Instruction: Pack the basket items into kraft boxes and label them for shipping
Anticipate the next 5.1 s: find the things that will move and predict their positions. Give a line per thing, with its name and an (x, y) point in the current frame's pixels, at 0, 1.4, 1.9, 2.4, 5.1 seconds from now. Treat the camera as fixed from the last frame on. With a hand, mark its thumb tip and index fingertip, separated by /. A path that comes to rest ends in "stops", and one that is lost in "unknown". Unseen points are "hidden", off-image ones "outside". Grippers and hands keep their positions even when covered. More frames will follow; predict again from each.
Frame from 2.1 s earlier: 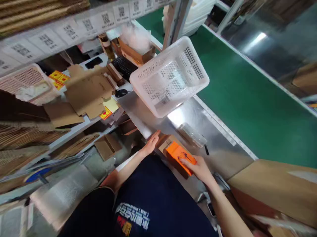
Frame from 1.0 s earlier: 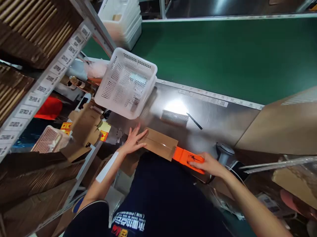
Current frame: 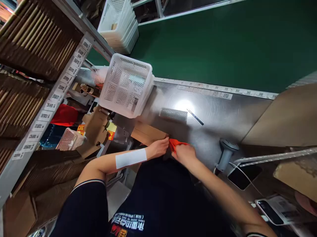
small kraft box: (149, 136) hidden hidden hidden (148, 127)
large-bubble wrap sheet: hidden (164, 131) (165, 126) (160, 133) (125, 135)
left hand: (162, 151)/(171, 154) (150, 152)/(151, 149) (152, 141)/(151, 140) (153, 144)/(154, 143) (114, 133)/(115, 128)

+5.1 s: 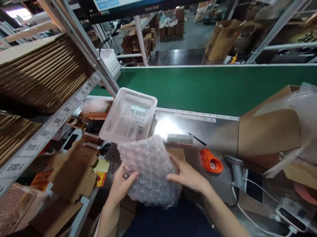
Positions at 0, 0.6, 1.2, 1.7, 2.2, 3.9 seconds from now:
small kraft box: (176, 157) (165, 157) (167, 153) (177, 163) stops
large-bubble wrap sheet: (150, 171) (113, 155) (153, 163) (182, 168) (180, 155) (177, 159)
black utility knife: (198, 139) (198, 139) (198, 139) (201, 134) (204, 129) (205, 148)
left hand: (136, 171)/(131, 164) (96, 161)/(94, 158) unknown
right hand: (169, 171)/(167, 150) (163, 163)/(156, 145) (180, 167)/(179, 166) (209, 153)/(207, 150) (206, 135)/(205, 135) (210, 149)/(208, 151)

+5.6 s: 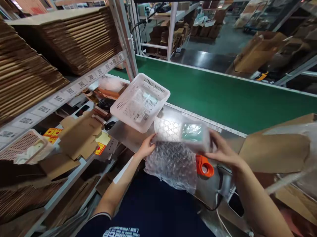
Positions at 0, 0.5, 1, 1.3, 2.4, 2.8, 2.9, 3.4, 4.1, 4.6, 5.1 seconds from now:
small kraft box: (171, 159) (167, 157) (163, 156) (160, 155) (169, 157) (169, 154) (170, 155) (172, 156) (167, 162) (167, 156) (169, 156)
large-bubble wrap sheet: (172, 157) (161, 156) (163, 155) (169, 147) (190, 145) (187, 144) (187, 143) (182, 141) (182, 141) hidden hidden
clear-wrapped rectangular product: (195, 135) (169, 150) (170, 152) (169, 153) hidden hidden hidden hidden hidden hidden hidden
left hand: (155, 145)/(157, 134) (154, 147)/(153, 141) unknown
right hand: (200, 150)/(201, 129) (179, 158)/(170, 142) (180, 159)/(170, 144) (176, 162)/(169, 144) (182, 154)/(177, 152) unknown

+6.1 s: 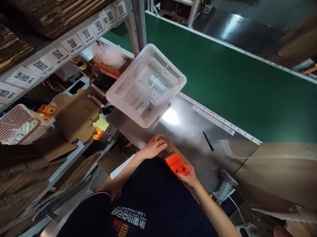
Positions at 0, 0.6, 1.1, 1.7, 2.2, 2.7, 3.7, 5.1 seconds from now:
orange tape dispenser: (177, 165) (176, 162) (178, 164) (173, 159) (173, 158) (174, 160) (187, 179) hidden
small kraft box: (172, 153) (172, 154) (165, 151) (166, 151) (167, 150) (173, 152) (162, 145) (178, 148)
left hand: (167, 145)/(167, 145) (171, 149)/(168, 153) (156, 136)/(154, 139) (160, 142)/(158, 145) (160, 148)/(163, 141) (160, 153)/(165, 143) (157, 158)/(168, 153) (182, 136)/(177, 127)
right hand: (175, 173)/(178, 174) (173, 170)/(175, 171) (174, 167)/(182, 174) (169, 158)/(179, 166) (169, 159)/(177, 166) (174, 164)/(179, 171) (190, 183)/(196, 189) unknown

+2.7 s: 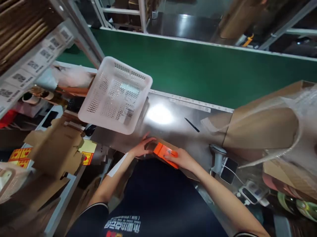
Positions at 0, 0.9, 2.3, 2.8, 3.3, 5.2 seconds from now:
orange tape dispenser: (166, 154) (182, 166) hidden hidden (195, 153) (195, 153)
small kraft box: (163, 147) (151, 144) (165, 141) stops
white shipping label: (128, 117) (128, 117) (128, 117) (129, 115) (141, 106) (168, 155)
left hand: (152, 152)/(155, 141) (152, 159)/(160, 149) (167, 129)/(160, 123) (124, 113)/(125, 111) (137, 111)/(134, 112) (168, 150)/(164, 150)
right hand: (165, 157)/(172, 161) (187, 169)/(194, 172) unknown

